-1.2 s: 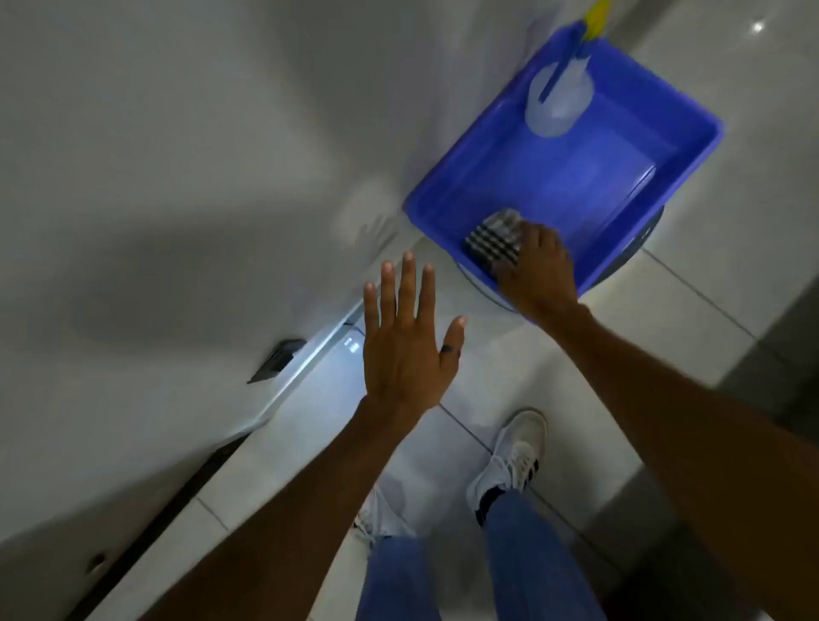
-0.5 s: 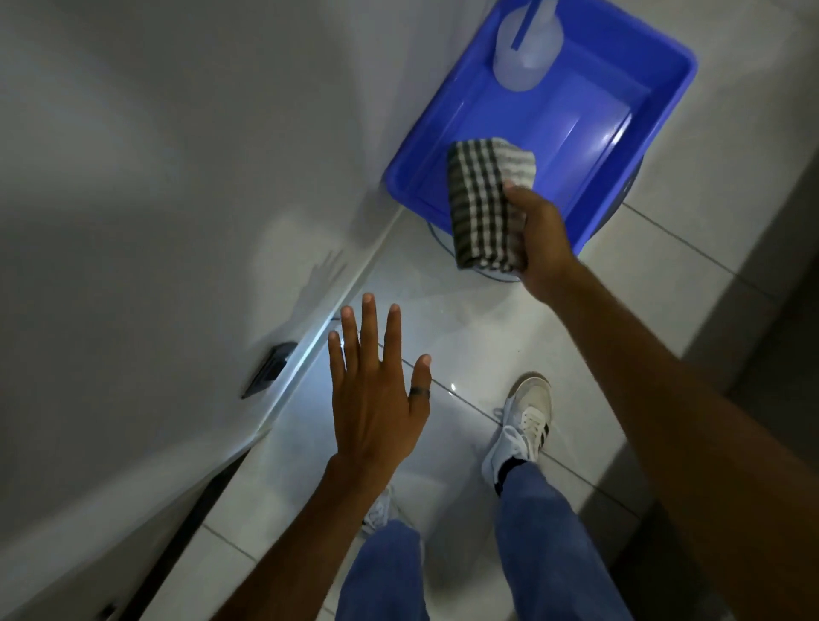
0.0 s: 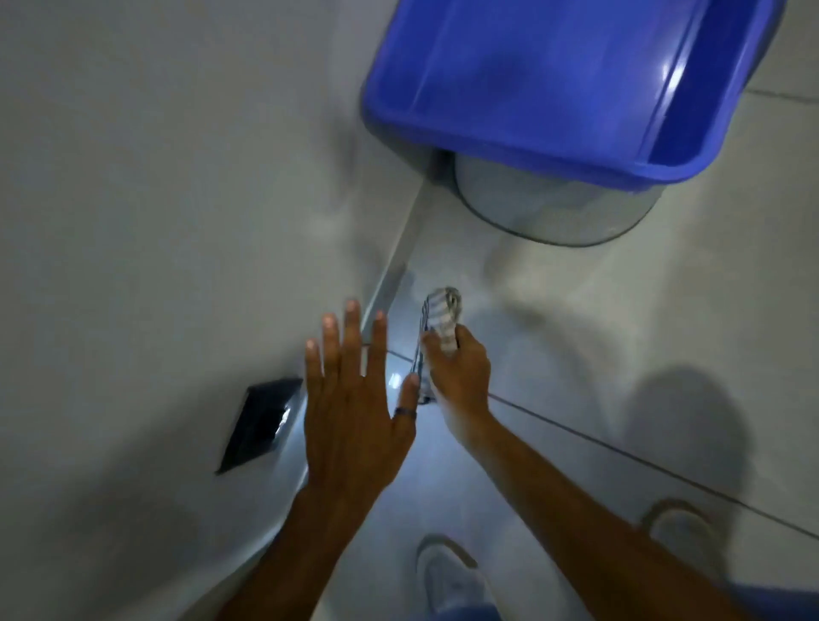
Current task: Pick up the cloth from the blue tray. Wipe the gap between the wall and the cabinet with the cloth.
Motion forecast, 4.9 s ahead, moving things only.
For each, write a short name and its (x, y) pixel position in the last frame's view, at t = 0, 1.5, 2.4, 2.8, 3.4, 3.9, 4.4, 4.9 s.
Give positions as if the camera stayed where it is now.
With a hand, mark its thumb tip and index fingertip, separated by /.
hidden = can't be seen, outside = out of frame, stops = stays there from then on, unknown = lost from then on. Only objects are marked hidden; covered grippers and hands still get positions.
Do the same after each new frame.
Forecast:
black and white checkered cloth: (438, 330) (404, 232) (406, 220) (387, 280) (414, 201) (388, 273) (344, 390) (339, 399)
left hand: (408, 369)/(369, 310) (358, 285)/(370, 233) (363, 299)/(378, 244) (361, 286)/(374, 230) (362, 288)/(376, 235) (362, 307)/(374, 255) (322, 377)/(312, 319) (265, 452)/(253, 414)
right hand: (429, 337)/(429, 338) (419, 224)/(426, 212) (404, 227)/(423, 206) (382, 289)/(406, 267) (421, 197)/(439, 184) (382, 283)/(403, 263) (342, 393)/(371, 366) (337, 406)/(364, 372)

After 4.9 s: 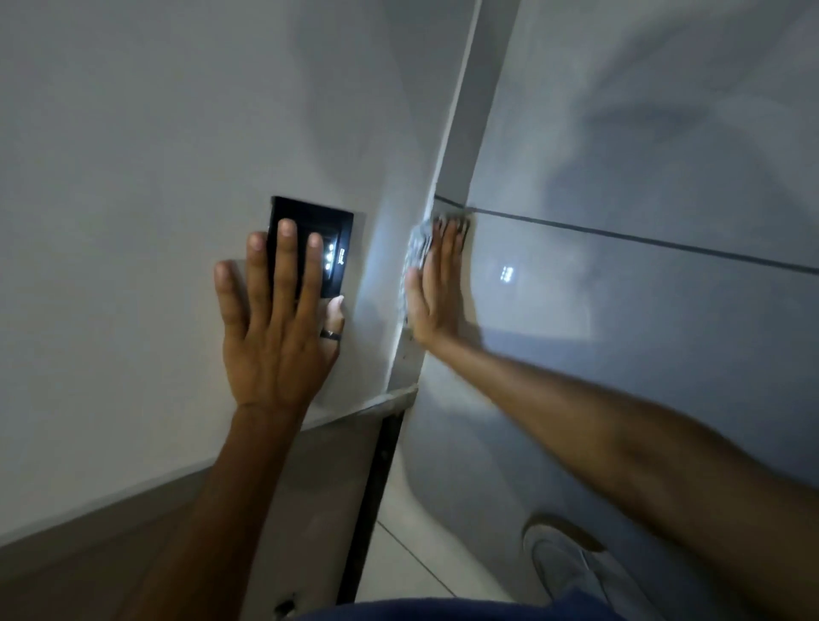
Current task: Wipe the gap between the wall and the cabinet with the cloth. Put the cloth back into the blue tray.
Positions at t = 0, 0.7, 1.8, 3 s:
black and white checkered cloth: (421, 260) (397, 354) (464, 85) outside
left hand: (325, 290)/(294, 233) (330, 289)/(299, 232) (332, 282)/(304, 223) outside
right hand: (418, 265)/(448, 227) (389, 363)/(425, 325) (456, 111)/(485, 88) outside

